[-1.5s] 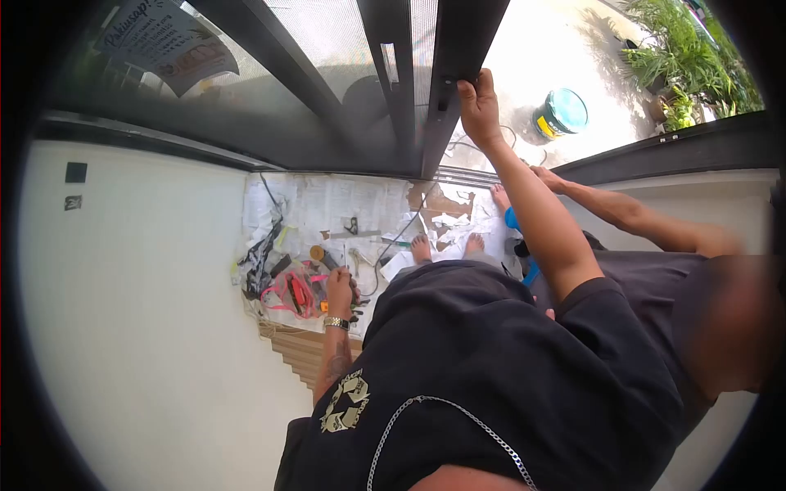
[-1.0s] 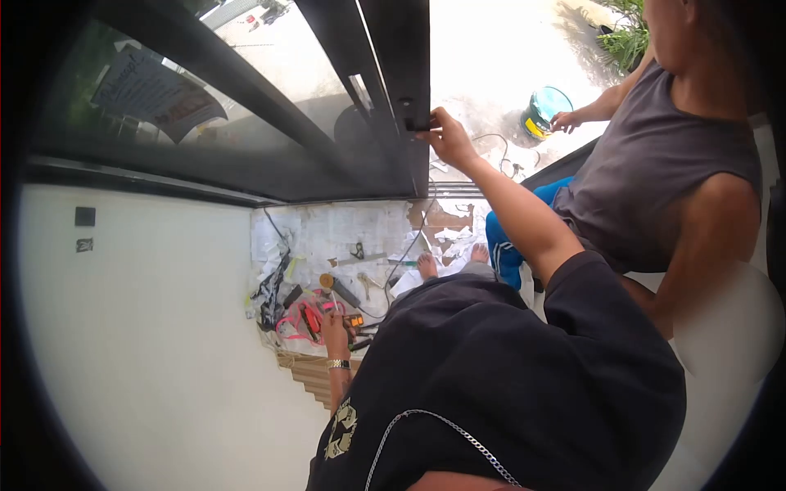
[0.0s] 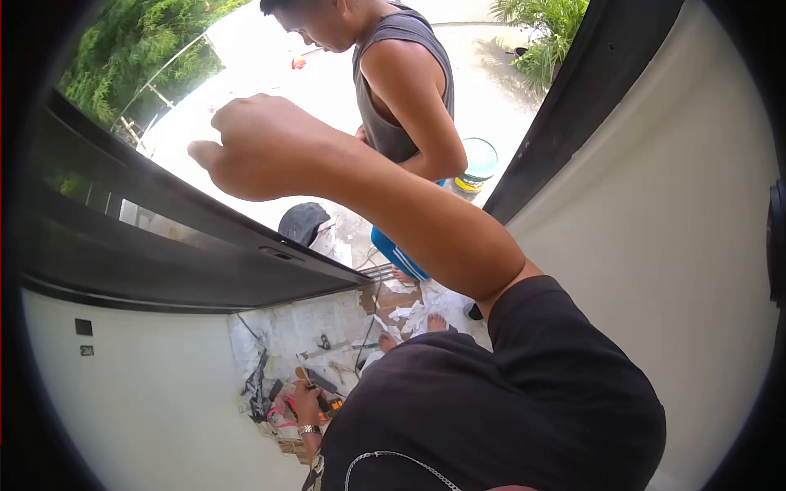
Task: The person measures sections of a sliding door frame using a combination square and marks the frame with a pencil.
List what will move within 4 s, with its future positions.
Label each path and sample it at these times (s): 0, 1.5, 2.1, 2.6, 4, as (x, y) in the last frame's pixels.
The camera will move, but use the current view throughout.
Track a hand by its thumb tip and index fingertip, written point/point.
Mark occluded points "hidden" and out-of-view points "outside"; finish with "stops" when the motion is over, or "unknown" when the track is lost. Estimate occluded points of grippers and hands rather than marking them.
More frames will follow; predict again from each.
black and green screwdriver: (309, 384) (351, 391) (338, 379) (329, 369) (329, 369)
left hand: (319, 391)/(316, 383) (312, 388)/(310, 386) (396, 424)/(395, 426) (314, 351)/(313, 344) (282, 273)/(280, 250)
right hand: (205, 147)/(239, 148) (389, 232)/(396, 232) (367, 277)/(366, 277) (457, 290)/(459, 293) (487, 367)/(485, 370)

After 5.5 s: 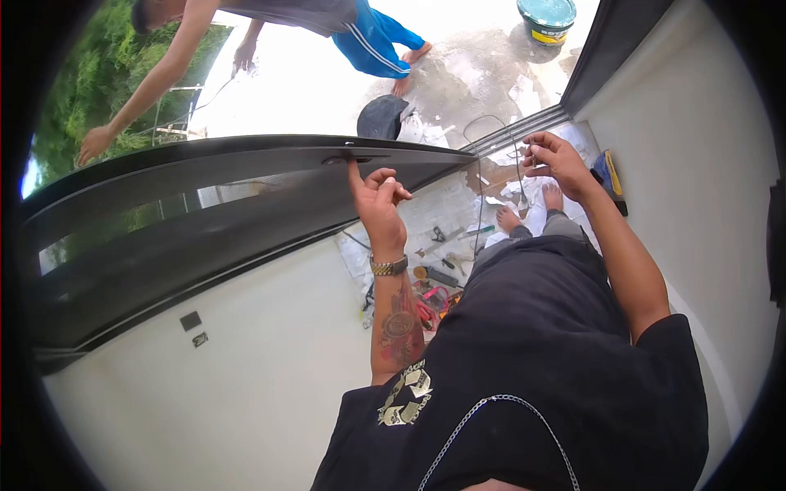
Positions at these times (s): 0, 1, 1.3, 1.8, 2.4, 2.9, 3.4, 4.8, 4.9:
small slotted metal latch piece: (528, 152) (362, 132) (351, 132) (346, 138) (397, 118) (412, 156) (477, 213) hidden hidden
left hand: (390, 181)/(352, 160) (403, 189)/(363, 163) (406, 190)/(367, 163) (405, 191)/(367, 162) (403, 186)/(376, 162) (395, 187)/(373, 160) (472, 228)/(467, 219) (494, 328)/(485, 321) (487, 330)/(480, 322)
right hand: (533, 148)/(524, 144) (372, 141)/(363, 133) (363, 140)/(356, 132) (366, 143)/(353, 135) (402, 132)/(381, 109) (424, 163)/(413, 146) (479, 215)/(476, 206) outside/(496, 489) outside/(511, 489)

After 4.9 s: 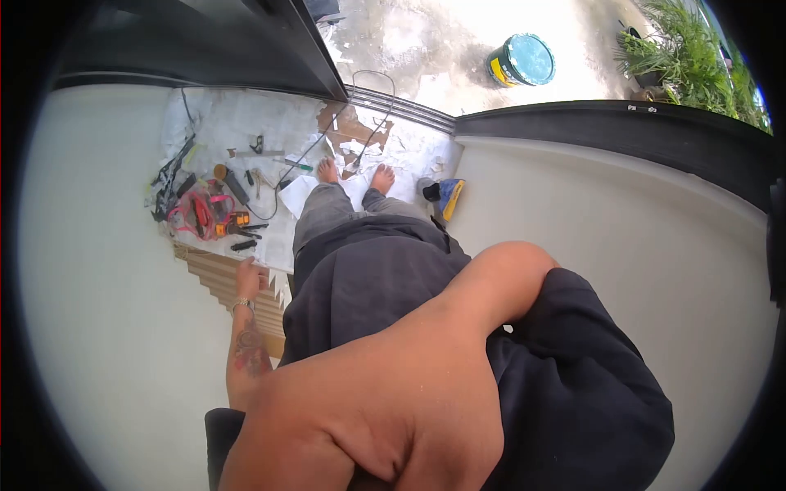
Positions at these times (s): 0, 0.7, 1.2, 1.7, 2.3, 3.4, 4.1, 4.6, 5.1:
left hand: (259, 269)/(256, 257) (258, 287)/(260, 279) (251, 287)/(253, 279) (263, 292)/(265, 284) (298, 316)/(303, 311) (307, 319)/(310, 311) (289, 299)/(284, 289) (283, 305)/(281, 300) (265, 333)/(260, 321)
right hand: outside (453, 218)/(449, 229) (448, 256)/(445, 263) (454, 252)/(452, 256) (507, 220)/(502, 218) (472, 219)/(468, 215) (402, 254)/(408, 245) (353, 242)/(364, 228) (395, 290)/(353, 258)

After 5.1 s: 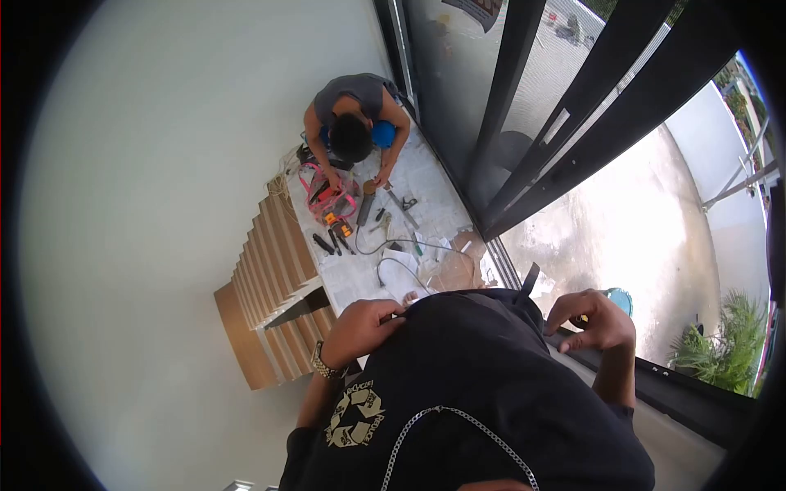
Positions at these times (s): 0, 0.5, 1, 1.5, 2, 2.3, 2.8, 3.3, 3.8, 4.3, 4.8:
small slotted metal latch piece: hidden hidden hidden hidden (566, 453) hidden hidden hidden (608, 250) (598, 320) (562, 364)
left hand: (402, 323)/(404, 314) (456, 417)/(466, 398) (390, 296)/(390, 291) (355, 310)/(354, 307) (348, 319)/(349, 320) (345, 341)/(347, 342) (352, 346)/(354, 346) (365, 351)/(369, 354) (360, 337)/(359, 335) (362, 251)/(362, 252) (439, 237)/(440, 239)
right hand: (555, 353)/(546, 332) (627, 432)/(627, 386) outside/(476, 482) outside/(472, 479) outside/(486, 473) (544, 483)/(524, 462) (577, 267)/(573, 280) (602, 253)/(594, 241) (610, 247)/(609, 233) (598, 318)/(601, 309) (564, 367)/(566, 360)

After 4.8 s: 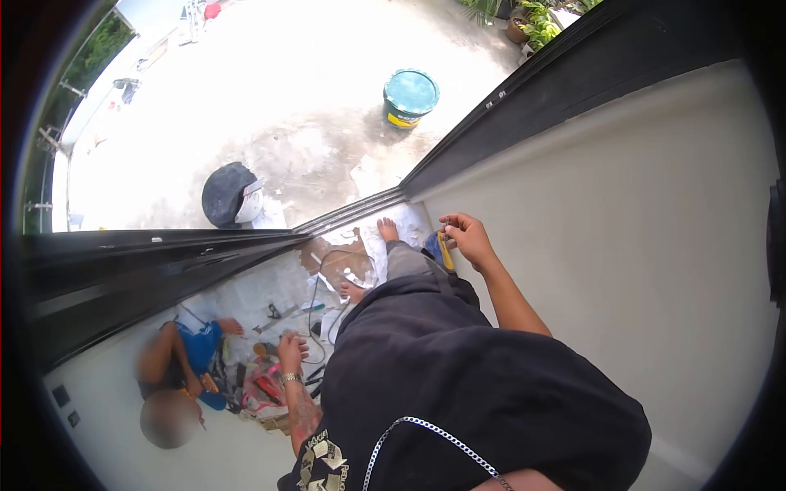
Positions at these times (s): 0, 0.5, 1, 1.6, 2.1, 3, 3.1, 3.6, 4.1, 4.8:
small slotted metal latch piece: (443, 230) (416, 198) (389, 168) (378, 189) (350, 246) (260, 230) (286, 230) hidden hidden hidden
left hand: (295, 337)/(297, 333) (329, 381)/(333, 379) (320, 349)/(319, 345) (320, 379)/(320, 375) (315, 384)/(316, 380) outside outside outside (336, 490)/(331, 477) (376, 430)/(374, 428)
right hand: (447, 228)/(440, 222) (418, 209)/(416, 208) (390, 167)/(389, 170) (379, 187)/(376, 186) (347, 229)/(348, 225) (261, 231)/(262, 232) (286, 229)/(288, 229) (382, 202)/(384, 200) (370, 297)/(371, 293) (349, 287)/(352, 283)

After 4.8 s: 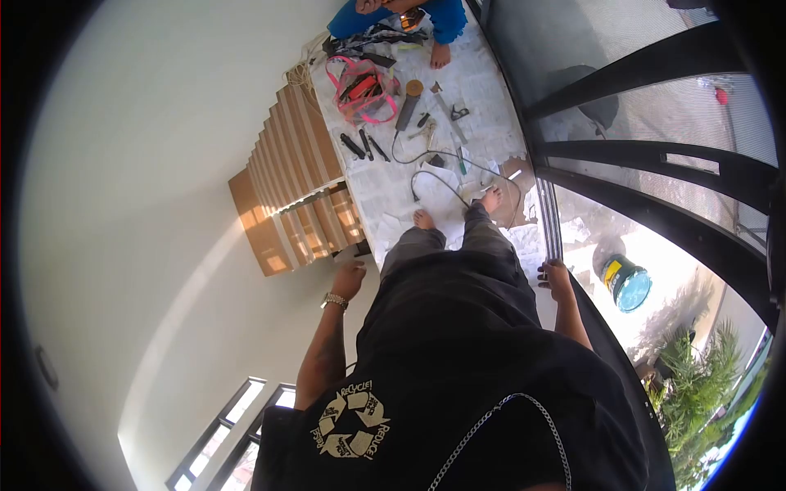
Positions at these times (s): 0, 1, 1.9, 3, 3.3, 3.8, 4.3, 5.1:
left hand: (363, 270)/(361, 262) (390, 50)/(382, 41) (386, 206)/(373, 200) (372, 167)/(371, 165) (351, 98)/(351, 99) (358, 79)/(359, 79) (359, 81)/(358, 80) (451, 179)/(453, 168)
right hand: (542, 264)/(542, 264) (454, 241)/(471, 238) (470, 225)/(486, 226) (465, 223)/(483, 225) (481, 223)/(496, 223) (516, 243)/(540, 249) (514, 235)/(540, 243) (559, 235)/(548, 243)

